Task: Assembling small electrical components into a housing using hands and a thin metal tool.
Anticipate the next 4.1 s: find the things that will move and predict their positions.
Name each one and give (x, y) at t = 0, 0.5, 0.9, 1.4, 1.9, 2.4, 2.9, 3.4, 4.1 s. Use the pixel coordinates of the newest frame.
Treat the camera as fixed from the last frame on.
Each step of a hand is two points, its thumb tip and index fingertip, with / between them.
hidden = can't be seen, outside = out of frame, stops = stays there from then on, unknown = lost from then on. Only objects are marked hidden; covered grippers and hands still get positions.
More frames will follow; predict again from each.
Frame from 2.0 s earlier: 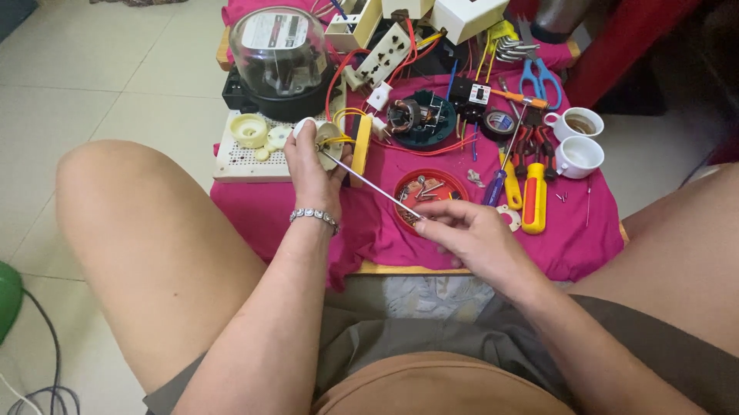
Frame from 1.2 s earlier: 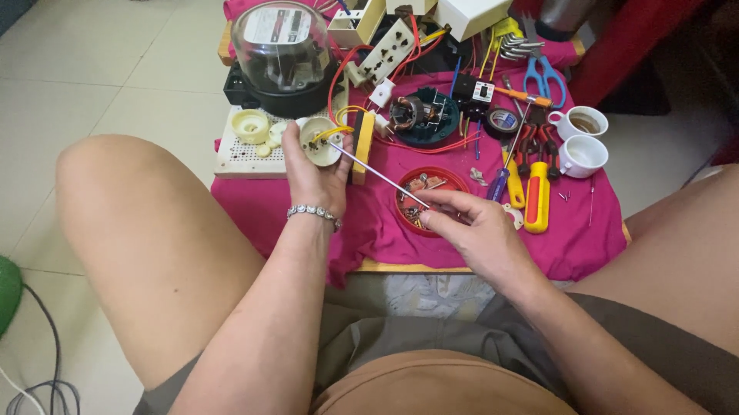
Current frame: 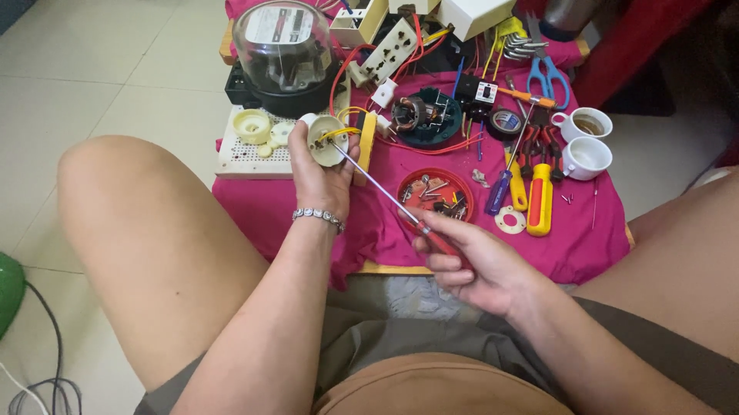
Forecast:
long red-handled screwdriver: (404, 210) (406, 213) (401, 203) (409, 203) (410, 203) (408, 202) (410, 202) (407, 204) (422, 171)
left hand: (295, 116)/(327, 124) (309, 116)/(315, 123) (314, 120)/(312, 125) (302, 119)/(306, 129) stops
right hand: (430, 218)/(410, 214) (425, 222)/(407, 210) (424, 236)/(408, 209) (422, 236)/(420, 197) (430, 215)/(418, 204) (426, 228)/(422, 196) (419, 234)/(417, 194) (430, 218)/(421, 206) (444, 210)/(438, 195)

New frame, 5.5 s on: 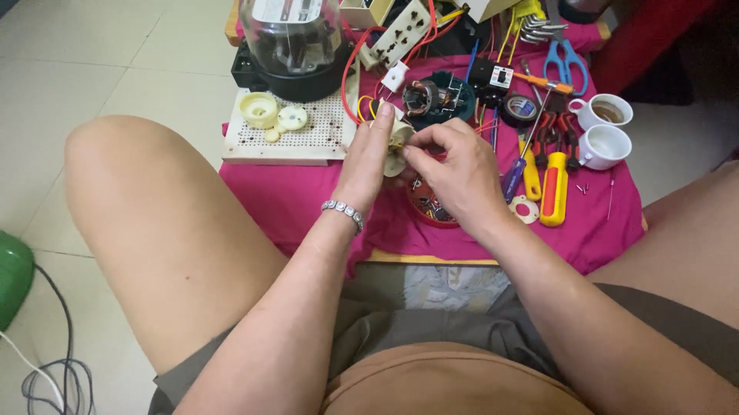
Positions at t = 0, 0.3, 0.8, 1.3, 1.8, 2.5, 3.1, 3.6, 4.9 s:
round white lamp socket: (395, 150) (399, 150) (390, 146) (393, 149) (371, 129) (373, 124) (389, 135) (361, 100) (344, 118)
long red-handled screwdriver: (495, 136) (495, 136) (495, 136) (495, 136) (495, 136) (495, 136) (492, 175) (544, 167) (445, 179)
yellow twin wire: (400, 145) (406, 147) (401, 149) (403, 153) (415, 161) stops
left hand: (395, 106)/(393, 127) (385, 110)/(402, 135) (362, 97)/(398, 126) (370, 102)/(397, 128) (330, 94)/(385, 113) (337, 92)/(369, 110) (358, 100)/(381, 114) (328, 97)/(350, 92) (320, 98)/(334, 108)
right hand: (410, 154)/(411, 147) (416, 153)/(417, 150) (412, 156)/(408, 149) (408, 158)/(405, 157) (425, 153)/(425, 130) (489, 194)/(496, 185) (475, 214)/(492, 180) (542, 183)/(557, 164) (446, 220)/(434, 192)

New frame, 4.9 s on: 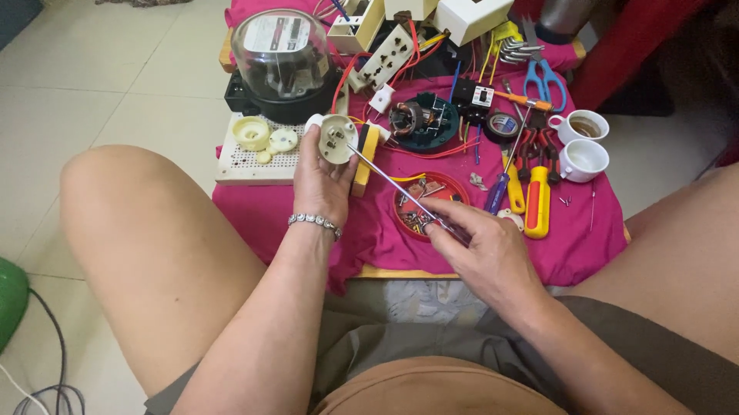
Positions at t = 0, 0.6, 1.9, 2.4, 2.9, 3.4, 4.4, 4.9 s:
left hand: (312, 120)/(327, 129) (318, 119)/(331, 130) (328, 119)/(335, 128) (325, 117)/(335, 127) stops
right hand: (434, 234)/(423, 208) (437, 231)/(426, 204) (438, 236)/(443, 211) (438, 233)/(450, 213) (434, 224)/(448, 219) (431, 224)/(447, 221) (430, 228)/(441, 228) (437, 222)/(441, 227)

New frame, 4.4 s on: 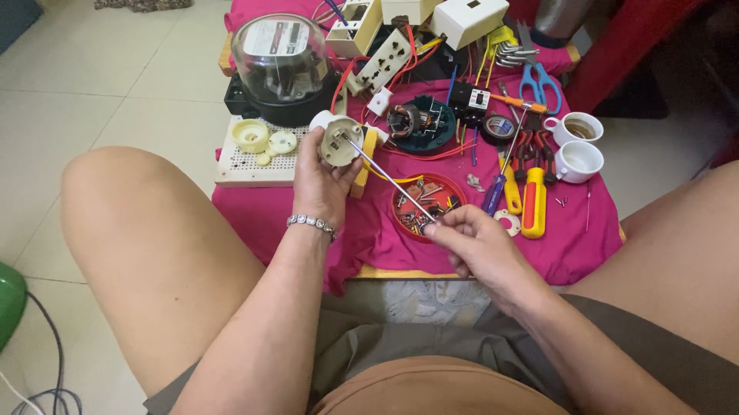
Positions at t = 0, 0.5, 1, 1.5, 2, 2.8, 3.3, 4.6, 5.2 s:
right hand: (430, 228)/(440, 228) (436, 223)/(440, 228) (439, 212)/(436, 227) (443, 210)/(428, 215) (437, 222)/(423, 220) stops

